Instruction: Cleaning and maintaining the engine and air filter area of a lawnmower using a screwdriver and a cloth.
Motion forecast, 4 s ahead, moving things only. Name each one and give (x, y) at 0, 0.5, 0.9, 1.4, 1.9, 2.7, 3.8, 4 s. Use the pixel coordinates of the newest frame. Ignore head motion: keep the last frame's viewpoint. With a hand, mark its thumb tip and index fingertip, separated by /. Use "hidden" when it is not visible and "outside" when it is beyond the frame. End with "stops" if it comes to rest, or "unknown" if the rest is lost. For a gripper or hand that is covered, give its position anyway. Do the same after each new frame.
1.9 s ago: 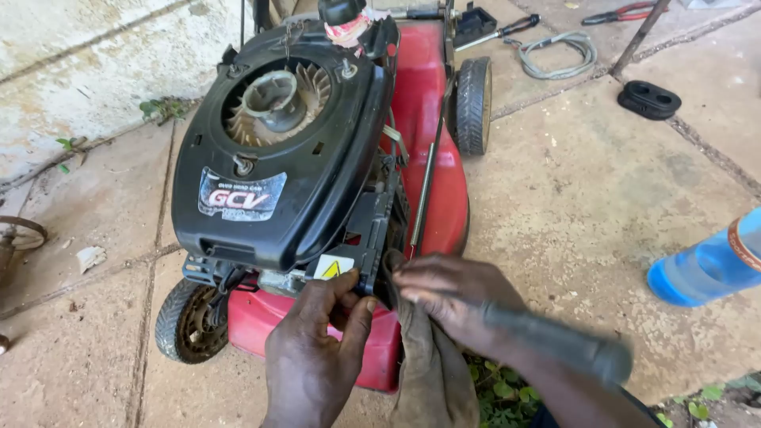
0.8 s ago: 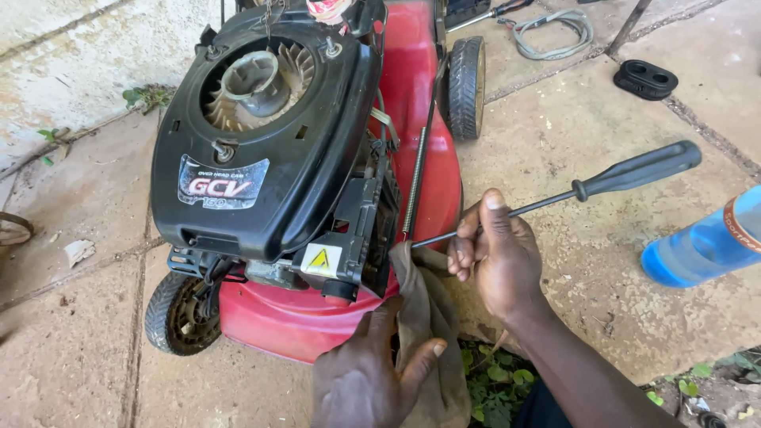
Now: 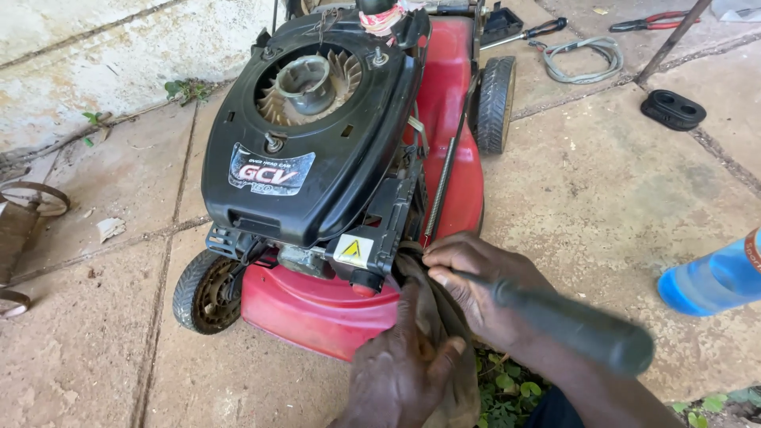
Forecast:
long black-handled screwdriver: (505, 292) (486, 218) (434, 338) (511, 174) (564, 231) (550, 310) (509, 326) (501, 324)
dirty brown cloth: (446, 339) (444, 335) (426, 338) (447, 318) (447, 337) (451, 348) (459, 335) (463, 340)
left hand: (455, 343)/(400, 283) (454, 353)/(398, 288) (442, 351)/(397, 293) (464, 347)/(404, 275) (438, 359)/(402, 312) (424, 369)/(422, 365) (445, 354)/(417, 301) (448, 361)/(428, 311)
right hand: (438, 283)/(437, 264) (424, 242)/(423, 246) (414, 308)/(388, 283) (459, 202)/(446, 208) (483, 239)/(467, 235) (463, 301)/(447, 289) (457, 273)/(444, 257) (457, 273)/(444, 256)

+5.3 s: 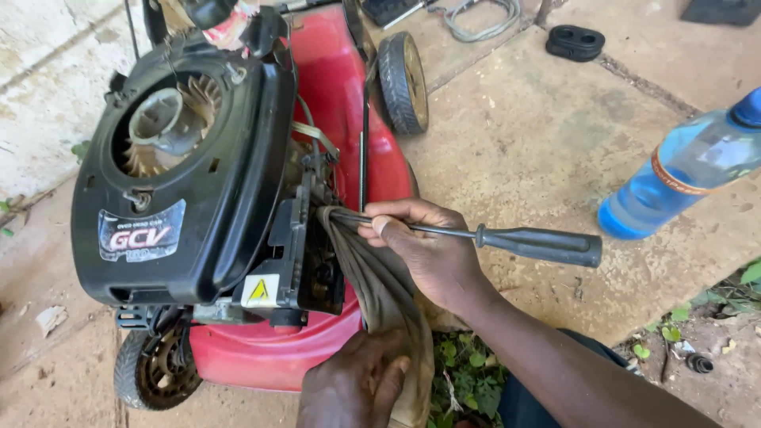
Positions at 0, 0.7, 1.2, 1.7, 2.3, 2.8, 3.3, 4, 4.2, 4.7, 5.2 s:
long black-handled screwdriver: (473, 235) (444, 160) (454, 176) (479, 162) (459, 195) (460, 250) (462, 264) (462, 272) (468, 247) (464, 242) (496, 211)
dirty brown cloth: (386, 303) (390, 315) (387, 315) (386, 306) (392, 316) (388, 314) (393, 320) (397, 334) (394, 334) (392, 326) (386, 289)
left hand: (397, 372)/(400, 344) (305, 297)/(279, 272) (299, 298)/(277, 267) stops
right hand: (379, 228)/(369, 214) (357, 188)/(344, 196) (367, 200)/(351, 209) (388, 179)/(368, 178) (358, 226)/(346, 221) (350, 232)/(340, 220) (349, 244)/(342, 233) (362, 260)/(346, 250) (360, 258)/(350, 252) (355, 260)/(345, 249) (377, 203)/(367, 188)

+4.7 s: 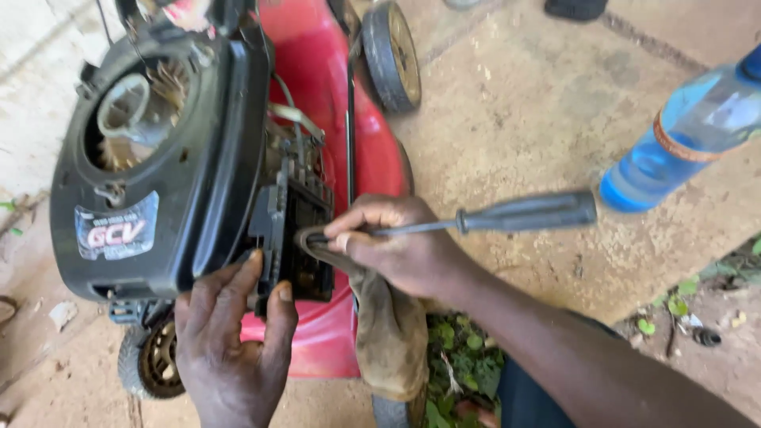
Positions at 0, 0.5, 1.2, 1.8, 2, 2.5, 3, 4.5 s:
long black-handled screwdriver: (454, 222) (485, 188) (465, 134) (433, 218) (455, 143) (467, 162) (462, 156) (473, 176)
dirty brown cloth: (383, 315) (375, 277) (374, 267) (380, 275) (376, 267) (380, 260) (383, 258) (389, 265)
right hand: (341, 249)/(330, 239) (360, 188)/(348, 173) (352, 168)/(339, 159) (337, 195)/(322, 188) (348, 176)/(336, 172) (362, 177)/(347, 169) (365, 177)/(353, 170) (372, 188)/(362, 182)

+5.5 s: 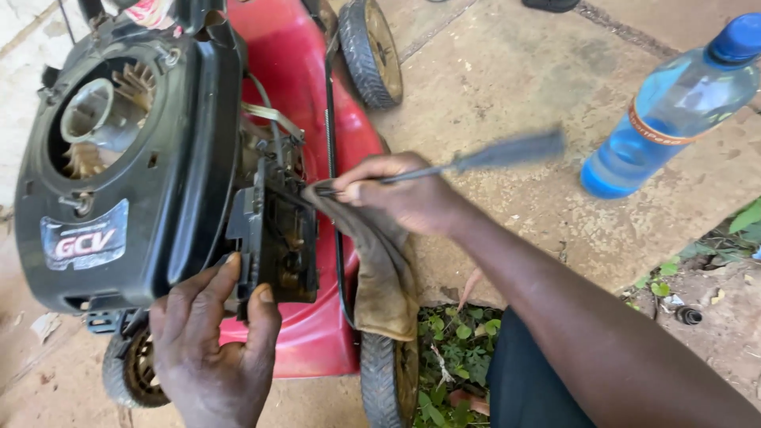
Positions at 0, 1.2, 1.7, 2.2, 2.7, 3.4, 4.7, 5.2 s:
long black-handled screwdriver: (447, 166) (442, 177) (462, 160) (441, 161) (437, 160) (442, 166) (438, 253) (444, 246)
dirty brown cloth: (378, 259) (387, 252) (396, 245) (392, 244) (390, 243) (394, 244) (391, 271) (388, 268)
left hand: (262, 294)/(235, 264) (277, 292)/(248, 257) (279, 291)/(249, 258) (274, 298)/(248, 263) (272, 289)/(242, 260) (275, 291)/(247, 257) stops
right hand: (352, 195)/(337, 185) (353, 194)/(340, 185) (374, 184)/(364, 179) (362, 191)/(350, 189) (357, 187)/(344, 186) (357, 188)/(343, 183) (333, 217)/(317, 206) (330, 212)/(311, 200)

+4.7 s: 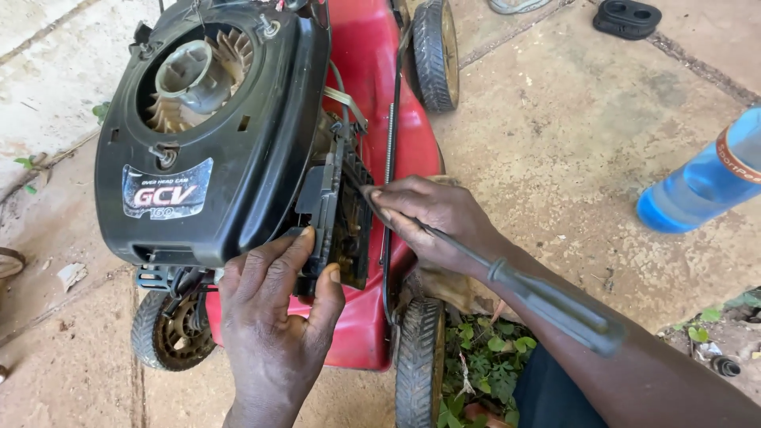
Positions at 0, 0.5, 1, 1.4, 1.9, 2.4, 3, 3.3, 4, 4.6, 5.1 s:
long black-handled screwdriver: (490, 265) (497, 259) (501, 244) (501, 176) (504, 195) (501, 215) (511, 252) (503, 233) (507, 234) (503, 247) (539, 180)
dirty brown cloth: (438, 276) (435, 273) (422, 262) (405, 262) (403, 277) (380, 290) (381, 287) (385, 298) (381, 292) (380, 292) (430, 281)
left hand: (333, 274)/(310, 237) (329, 277)/(307, 238) (325, 282)/(305, 239) (328, 275)/(305, 235) (332, 275)/(308, 235) (333, 273)/(309, 235) (329, 279)/(306, 239) (324, 284)/(301, 245) (325, 280)/(300, 241) (271, 291)/(286, 238) (276, 342)/(294, 322)
right hand: (386, 212)/(373, 200) (383, 207)/(368, 192) (382, 208)/(371, 194) (394, 215)/(380, 220) (394, 236)/(381, 241) (392, 258)/(371, 260) (385, 276)/(373, 273) (387, 278)/(367, 274) (382, 265)/(365, 264) (384, 267)/(369, 264) (505, 168)/(498, 211)

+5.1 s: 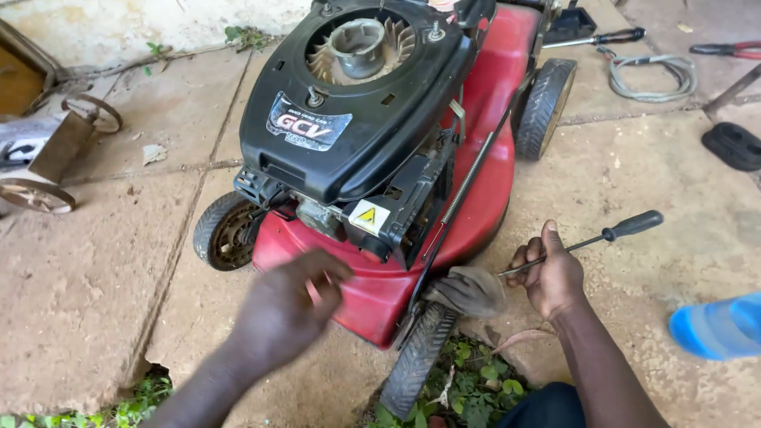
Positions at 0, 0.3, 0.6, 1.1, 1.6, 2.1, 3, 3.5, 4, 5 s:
long black-handled screwdriver: (589, 241) (564, 228) (536, 221) (546, 214) (600, 205) (564, 227) (591, 260) (591, 260) (587, 234) (460, 327)
dirty brown cloth: (466, 291) (487, 301) (487, 301) (487, 301) (487, 301) (487, 301) (429, 305) (411, 305) (428, 346) (407, 342)
red lawnmower with black engine: (395, 152) (376, 147) (364, 152) (367, 153) (388, 177) (414, 214) stops
left hand: (327, 290)/(346, 280) (422, 392)/(393, 332) (418, 378)/(400, 341) (398, 367)/(372, 340) (356, 376)/(346, 346) (341, 314)/(313, 297) (325, 282)/(320, 254) (412, 347)/(394, 286) (445, 327)/(443, 309) (392, 293)/(376, 292)
right hand: (558, 221)/(540, 255) (529, 217)/(515, 244) (505, 223)/(487, 249) (514, 225)/(496, 247) (548, 207)/(537, 228) (552, 249)/(554, 256) (426, 247)/(429, 241) (425, 283)/(419, 259) (571, 267)/(554, 251) (457, 322)/(429, 296)

